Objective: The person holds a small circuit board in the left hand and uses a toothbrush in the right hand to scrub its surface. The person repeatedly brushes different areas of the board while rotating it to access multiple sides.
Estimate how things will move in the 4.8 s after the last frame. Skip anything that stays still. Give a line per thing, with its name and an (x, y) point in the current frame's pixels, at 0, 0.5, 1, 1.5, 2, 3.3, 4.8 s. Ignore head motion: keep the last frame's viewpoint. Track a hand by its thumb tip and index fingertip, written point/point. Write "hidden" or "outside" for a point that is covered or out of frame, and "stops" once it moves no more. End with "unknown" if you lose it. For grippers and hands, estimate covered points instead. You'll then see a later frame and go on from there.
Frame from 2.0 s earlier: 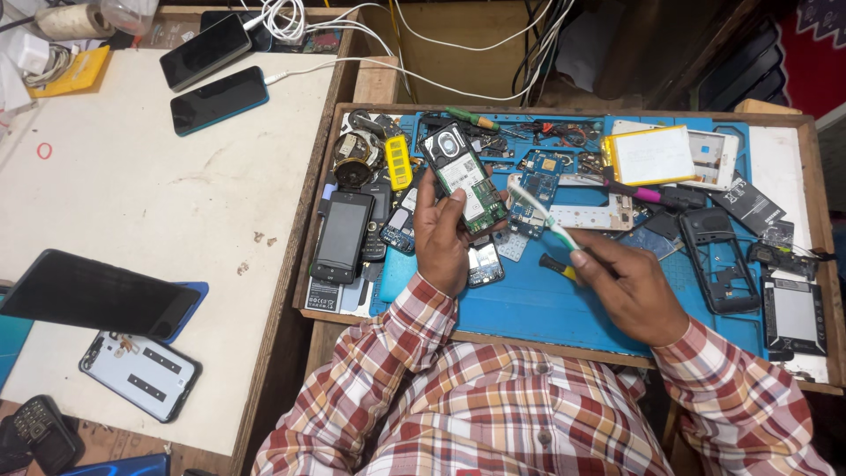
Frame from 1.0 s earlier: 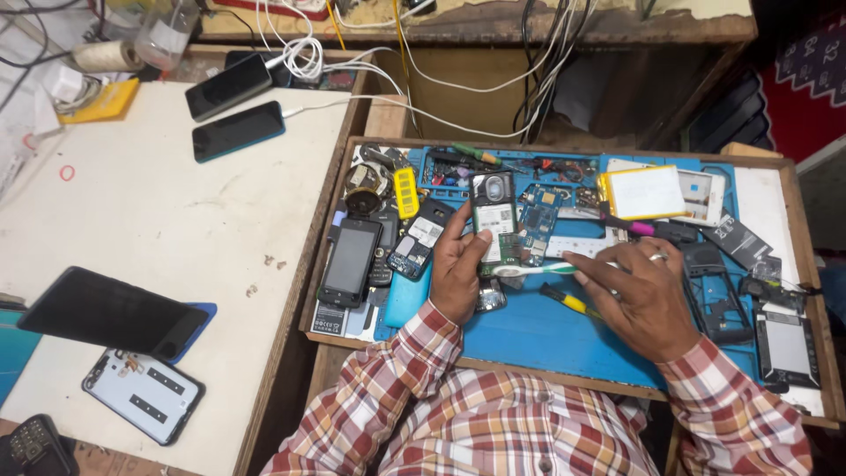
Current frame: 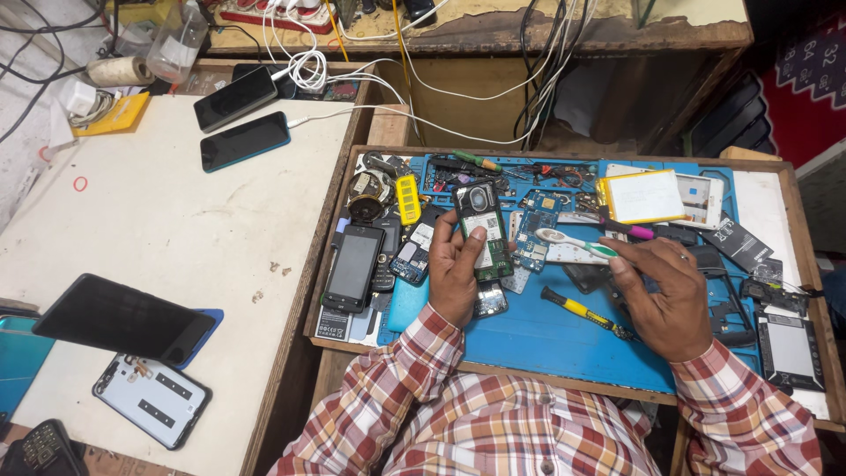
white and green toothbrush: (595, 249) (599, 247) (585, 247) (565, 264) (579, 252) (555, 261) (554, 264)
left hand: (480, 229)/(475, 210) (491, 236)/(487, 215) (497, 240)/(493, 210) (493, 240)/(488, 212) (476, 229)/(460, 200) (484, 234)/(482, 208) (475, 227)/(481, 210)
right hand: (614, 263)/(606, 242) (616, 262)/(612, 239) (608, 266)/(603, 242) (593, 282)/(583, 258) (604, 270)/(595, 247) (580, 284)/(573, 259) (581, 286)/(574, 263)

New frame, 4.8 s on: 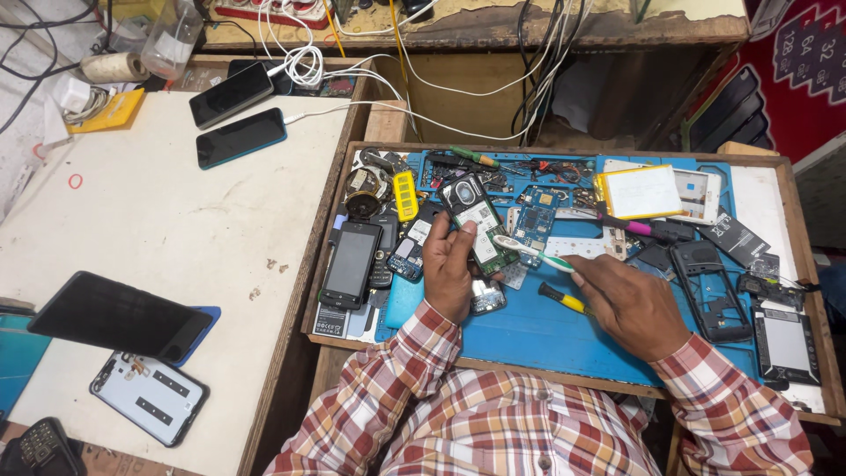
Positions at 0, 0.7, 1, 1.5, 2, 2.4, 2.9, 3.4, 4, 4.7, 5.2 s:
opened phone with green circuit board: (478, 225) (473, 222) (484, 228) (453, 215) (468, 216) (452, 215) (483, 221) (495, 230) (483, 225) (475, 218) (465, 217)
white and green toothbrush: (550, 260) (564, 250) (547, 259) (563, 251) (554, 259) (554, 264) (554, 268) (563, 268) (575, 260) (549, 255) (576, 248)
left hand: (471, 224)/(476, 208) (469, 222)/(471, 207) (480, 230)/(481, 213) (451, 219)/(448, 205) (470, 222)/(461, 200) (454, 220)/(445, 203) (485, 233)/(478, 206) (494, 242)/(492, 215) (483, 233)/(476, 206) (477, 226)/(464, 201) (467, 224)/(454, 200)
right hand: (577, 283)/(569, 260) (589, 272)/(582, 248) (574, 282)/(565, 257) (589, 275)/(582, 251) (579, 282)/(572, 257) (582, 283)/(573, 261) (589, 286)/(578, 263) (590, 277)/(583, 260) (603, 269)/(595, 255) (582, 277)/(567, 251) (602, 268)/(595, 251)

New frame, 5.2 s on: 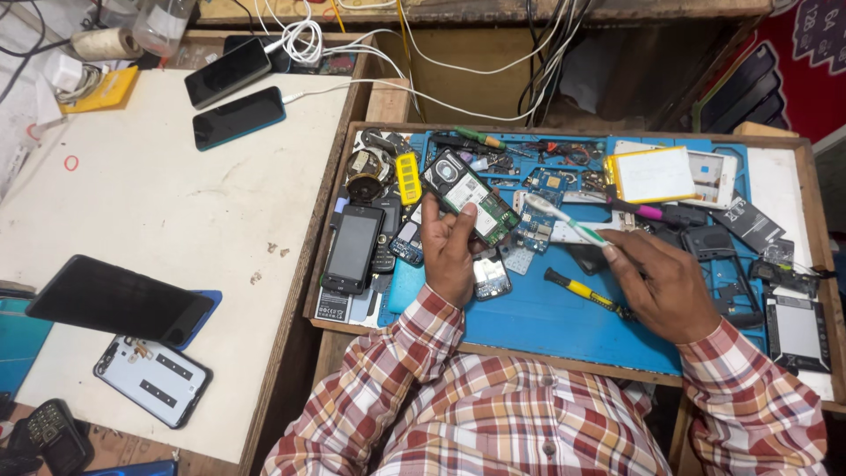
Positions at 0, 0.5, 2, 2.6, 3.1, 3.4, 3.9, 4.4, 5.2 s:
opened phone with green circuit board: (469, 198) (493, 215) (523, 233) (524, 236) (528, 240) (528, 238) (493, 223) (504, 225) (525, 245)
white and green toothbrush: (583, 231) (586, 229) (563, 243) (560, 245) (567, 245) (563, 246) (583, 229) (586, 227) (566, 240)
left hand: (470, 206)/(457, 181) (494, 217)/(489, 186) (523, 244)/(522, 203) (524, 247)/(525, 206) (528, 251)/(533, 210) (530, 249)/(532, 211) (495, 220)/(492, 189) (507, 224)/(503, 193) (527, 246)/(530, 210)
right hand: (611, 252)/(603, 234) (606, 252)/(601, 231) (591, 267)/(581, 236) (588, 267)/(579, 236) (593, 267)/(585, 236) (591, 265)/(582, 237) (607, 250)/(603, 225) (607, 251)/(599, 221) (594, 264)/(578, 232)

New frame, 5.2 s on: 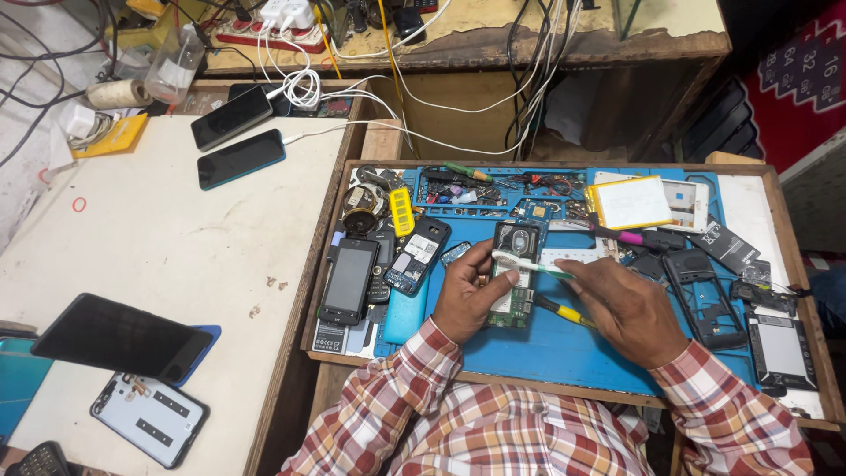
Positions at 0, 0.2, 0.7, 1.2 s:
left hand: (514, 276)/(515, 241) (498, 265)/(497, 233) (511, 276)/(511, 241) (516, 281)/(517, 245)

